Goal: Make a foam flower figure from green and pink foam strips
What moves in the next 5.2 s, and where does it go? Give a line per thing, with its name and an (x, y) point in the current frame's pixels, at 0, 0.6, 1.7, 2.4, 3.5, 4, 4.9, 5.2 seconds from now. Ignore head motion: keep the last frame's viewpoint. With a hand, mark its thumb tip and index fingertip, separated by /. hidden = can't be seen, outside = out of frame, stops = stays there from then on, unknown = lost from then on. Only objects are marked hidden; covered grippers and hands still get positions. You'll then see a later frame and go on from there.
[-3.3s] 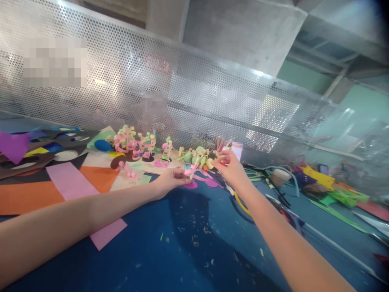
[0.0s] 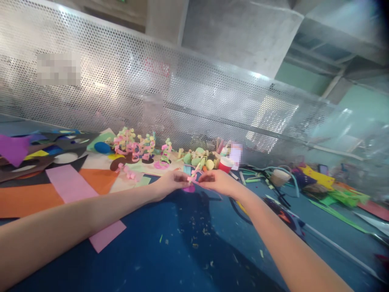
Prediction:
thin pink foam strip: (198, 183) (204, 191) (210, 197) (207, 190) (209, 192) (209, 190) (198, 175) (195, 175)
left hand: (193, 185)/(194, 183) (193, 186)/(195, 184) (191, 185)/(191, 172) (192, 187)/(192, 180) (192, 186)/(192, 174) (192, 185)/(192, 176) stops
right hand: (200, 185)/(198, 182) (199, 175)/(193, 173) (197, 186)/(194, 183) (196, 184)/(195, 180) (198, 185)/(195, 179) (195, 174)/(194, 177) (193, 182)/(194, 175) (191, 182)/(191, 178)

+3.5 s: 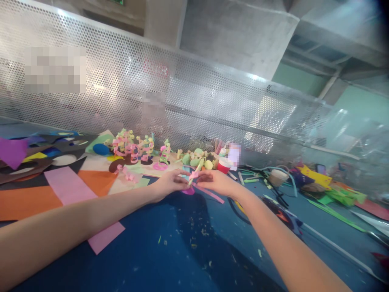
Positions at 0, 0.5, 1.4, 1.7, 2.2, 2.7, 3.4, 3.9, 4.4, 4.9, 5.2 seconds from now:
thin pink foam strip: (208, 192) (207, 191) (196, 176) (194, 175) (193, 174) (193, 173) (193, 174) (188, 176) (187, 178) (188, 180) (188, 181)
left hand: (191, 186)/(191, 175) (190, 186)/(191, 177) (190, 183)/(190, 178) (191, 183)/(190, 179) (190, 181)/(189, 178) (188, 180)/(189, 178) (184, 175)/(185, 172) (188, 180)/(185, 171) (190, 183)/(187, 171) (190, 184)/(187, 172) (189, 187)/(187, 174)
right hand: (197, 186)/(194, 179) (193, 175)/(193, 178) (192, 183)/(192, 176) (190, 183)/(190, 179) (189, 181)/(189, 178) (189, 181)/(188, 173) (190, 181)/(189, 178) (186, 186)/(189, 183) (192, 176)/(190, 177) (192, 178)/(190, 179) (191, 184)/(187, 182)

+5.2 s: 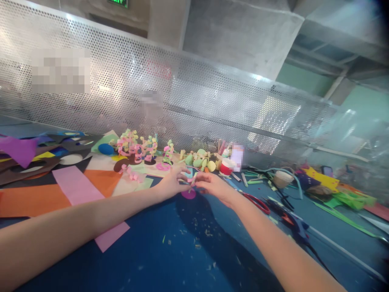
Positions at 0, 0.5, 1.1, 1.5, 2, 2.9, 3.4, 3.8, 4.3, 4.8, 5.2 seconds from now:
dark blue hot glue gun: (294, 222) (294, 222) (294, 222) (294, 222) (294, 222) (294, 222) (277, 212) (261, 203) (238, 189) (222, 185) (221, 185)
left hand: (193, 188)/(191, 174) (192, 187)/(193, 178) (193, 187)/(192, 178) (194, 186)/(194, 180) (194, 185)/(193, 184) (194, 179)/(192, 178) stops
right hand: (195, 184)/(191, 182) (195, 187)/(193, 182) (194, 184)/(196, 181) (196, 185)/(194, 183) (195, 185)/(194, 183) (269, 205)/(266, 201) unknown

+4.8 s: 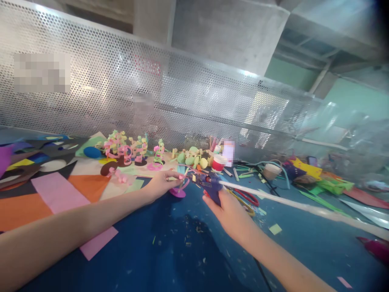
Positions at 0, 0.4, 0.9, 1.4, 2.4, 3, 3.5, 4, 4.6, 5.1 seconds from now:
dark blue hot glue gun: (208, 184) (207, 184) (208, 185) (207, 184) (291, 224) stops
right hand: (206, 196)/(206, 194) (206, 196)/(206, 194) (206, 196)/(207, 193) (206, 196)/(206, 191) (289, 229)/(299, 242) (186, 178)/(180, 178) (186, 178)/(184, 180) (186, 176)/(183, 182) (186, 180)/(188, 181) (192, 172)/(185, 180)

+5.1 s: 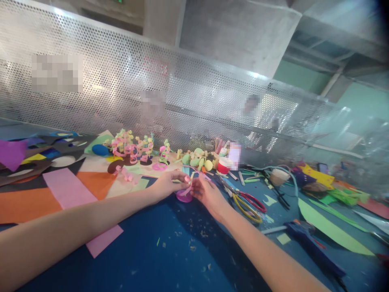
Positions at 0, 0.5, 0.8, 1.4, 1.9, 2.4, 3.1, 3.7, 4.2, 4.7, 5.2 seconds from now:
green foam stem on purple disc base: (187, 191) (187, 191) (187, 192) (188, 194) (190, 193) (190, 193) (183, 197) (183, 197) (185, 202) (179, 209) (190, 202)
thin pink foam strip: (188, 182) (188, 183) (189, 185) (190, 185) (191, 185) (190, 185) (190, 184) (189, 187) (189, 189) (191, 189) (193, 189)
left hand: (189, 185)/(189, 183) (189, 186)/(189, 183) (181, 176)/(184, 176) (181, 171)/(180, 176) (181, 175)/(182, 175) (182, 176)/(182, 177) (177, 170)/(182, 178) (177, 166)/(181, 176) (191, 206)/(192, 183) (193, 184)/(191, 182) (193, 205)/(189, 192)
right hand: (198, 174)/(191, 181) (201, 173)/(192, 181) (203, 176)/(196, 181) (202, 178)/(195, 185) (202, 178)/(195, 185) (203, 178)/(195, 185) (204, 184)/(201, 184) (176, 194)/(179, 176) (218, 165)/(218, 165) (180, 196)/(178, 194) (188, 187)/(193, 185)

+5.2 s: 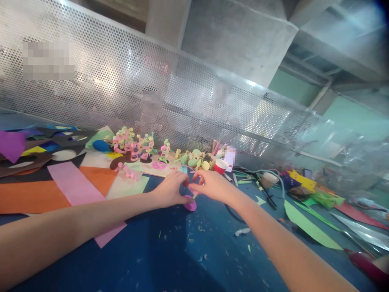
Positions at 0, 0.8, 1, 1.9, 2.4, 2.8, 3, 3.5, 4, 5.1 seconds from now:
green foam stem on purple disc base: (193, 199) (193, 184) (192, 181) (193, 188) (193, 196) (195, 194) (195, 190) (195, 188) (195, 187) (193, 181)
thin pink foam strip: (193, 187) (198, 182) (200, 181) (200, 224) (196, 191) (199, 187) (210, 183) (206, 188) (203, 189) (199, 189)
left hand: (193, 202)/(189, 190) (193, 189)/(195, 193) (192, 185)/(193, 190) (191, 193)/(193, 192) (193, 203)/(195, 201) (194, 199)/(198, 197) (194, 193)/(197, 192) (193, 190)/(195, 190) (192, 188)/(192, 188) (191, 185)/(192, 184)
right hand: (189, 185)/(193, 184) (197, 189)/(198, 190) (205, 185)/(202, 190) (202, 213)/(205, 217) (194, 189)/(192, 187) (200, 181)/(198, 182) (200, 187)/(199, 187) (197, 191)/(195, 191) (195, 190)/(193, 188) (283, 224)/(306, 241)

